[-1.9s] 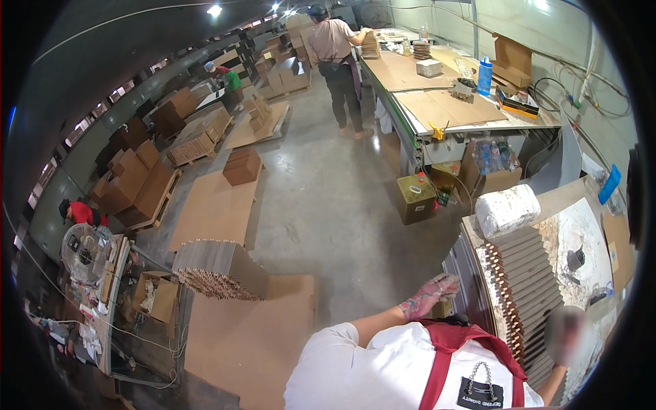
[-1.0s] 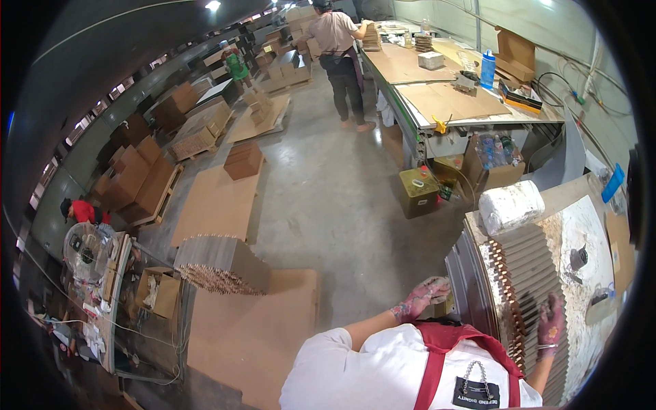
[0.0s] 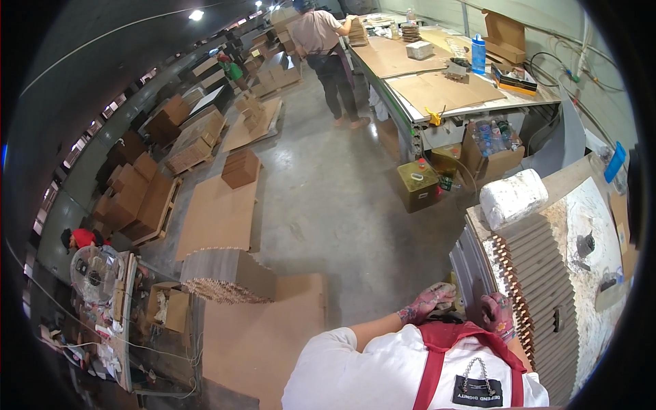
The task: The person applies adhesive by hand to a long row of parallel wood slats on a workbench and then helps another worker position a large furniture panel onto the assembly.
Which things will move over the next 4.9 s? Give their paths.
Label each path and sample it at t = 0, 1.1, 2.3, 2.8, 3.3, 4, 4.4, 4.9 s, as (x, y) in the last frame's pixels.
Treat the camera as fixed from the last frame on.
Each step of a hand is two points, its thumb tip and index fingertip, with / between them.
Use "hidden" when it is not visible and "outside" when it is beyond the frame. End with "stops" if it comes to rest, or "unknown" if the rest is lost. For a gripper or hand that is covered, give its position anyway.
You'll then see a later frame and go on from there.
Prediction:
left hand: (445, 291)/(448, 292) (429, 300)/(420, 301) (417, 308)/(421, 308) (422, 312)/(419, 315) (418, 308)/(414, 310) (425, 295)/(418, 302) (422, 301)/(415, 302) (421, 300)/(424, 302)

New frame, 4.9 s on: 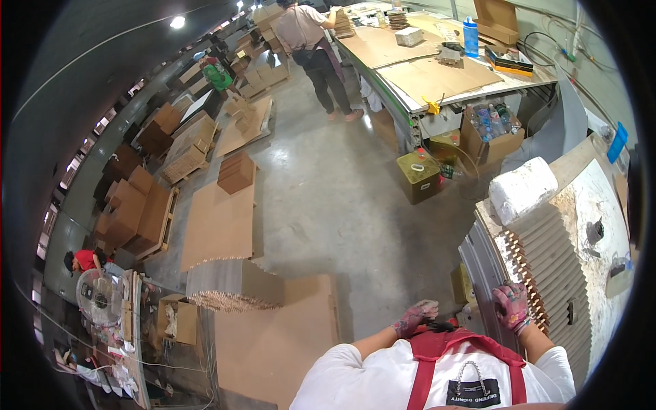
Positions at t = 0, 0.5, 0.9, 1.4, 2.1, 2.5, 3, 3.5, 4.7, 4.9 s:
left hand: (433, 304)/(435, 306) (433, 306)/(440, 306) (428, 308)/(435, 307) (431, 308)/(427, 311) (426, 304)/(420, 309) (423, 308)/(426, 309) (424, 308)/(426, 310) (426, 307)/(417, 313) (429, 312)/(419, 317) (426, 313)/(424, 317)

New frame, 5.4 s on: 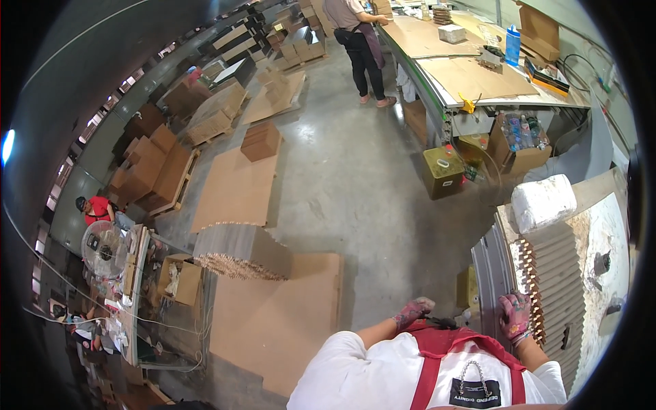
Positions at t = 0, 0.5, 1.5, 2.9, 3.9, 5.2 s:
left hand: (430, 307)/(431, 309) (435, 303)/(431, 307) (431, 310)/(424, 310) (417, 314)/(425, 313) (392, 319)/(392, 317) (377, 292)/(377, 289)

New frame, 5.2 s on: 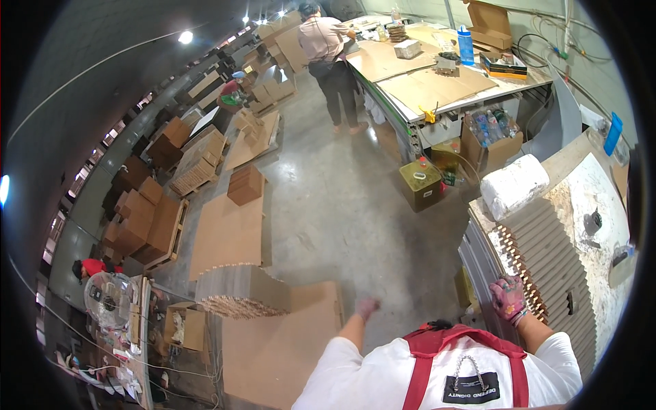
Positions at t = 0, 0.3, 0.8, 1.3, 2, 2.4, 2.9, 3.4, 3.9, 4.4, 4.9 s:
left hand: (378, 306)/(378, 304) (294, 216)/(296, 211) (306, 190)/(308, 182) (384, 317)/(390, 310) (393, 329)/(396, 320) (401, 320)/(404, 312) (400, 318)/(401, 314) (404, 319)/(405, 316) (413, 331)/(414, 327) (395, 301)/(398, 301) (330, 274)/(334, 273)
right hand: (495, 305)/(492, 288) (497, 306)/(495, 287) (496, 306)/(495, 288) (494, 304)/(494, 290) (495, 305)/(494, 292) (495, 305)/(495, 294) (495, 304)/(495, 291) (496, 304)/(496, 290) (494, 304)/(492, 289) (477, 296)/(476, 286) (418, 242)/(418, 241)

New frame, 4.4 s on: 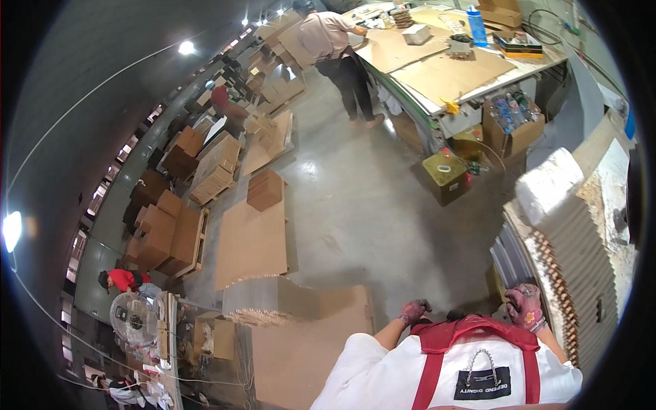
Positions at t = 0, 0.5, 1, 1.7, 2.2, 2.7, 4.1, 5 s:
left hand: (424, 309)/(427, 308) (356, 286)/(360, 283) (348, 266)/(343, 267) (338, 206)/(339, 207) (319, 152)/(322, 151) (295, 165)/(295, 167) (270, 78)/(266, 84) (272, 70)/(269, 68)
right hand: (509, 307)/(509, 297) (448, 250)/(447, 250) (408, 181)/(410, 183) (409, 154)/(412, 155) (399, 150)/(402, 151) (357, 110)/(356, 112) (327, 73)/(328, 73) (312, 63)/(313, 63)

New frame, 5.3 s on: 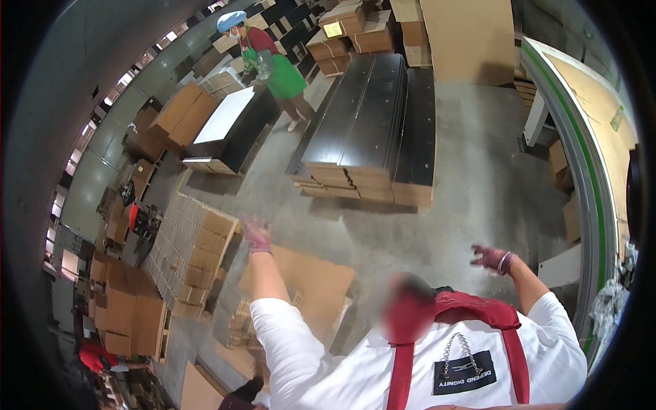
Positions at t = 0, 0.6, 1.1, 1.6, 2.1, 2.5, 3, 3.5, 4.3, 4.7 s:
left hand: (248, 214)/(248, 216) (228, 143)/(231, 135) (278, 233)/(281, 235) (287, 243)/(287, 245) (291, 223)/(293, 223) (281, 243)/(282, 244) (270, 244)/(272, 248) (255, 214)/(259, 217) (233, 185)/(237, 186) (224, 193)/(228, 194)
right hand: (475, 258)/(474, 249) (446, 85)/(451, 90) (264, 186)/(253, 189) (367, 146)/(370, 148) (349, 157)/(348, 157) (367, 172)/(369, 171) (325, 159)/(327, 161) (310, 148)/(309, 150) (292, 158)/(292, 160) (283, 157)/(283, 158)

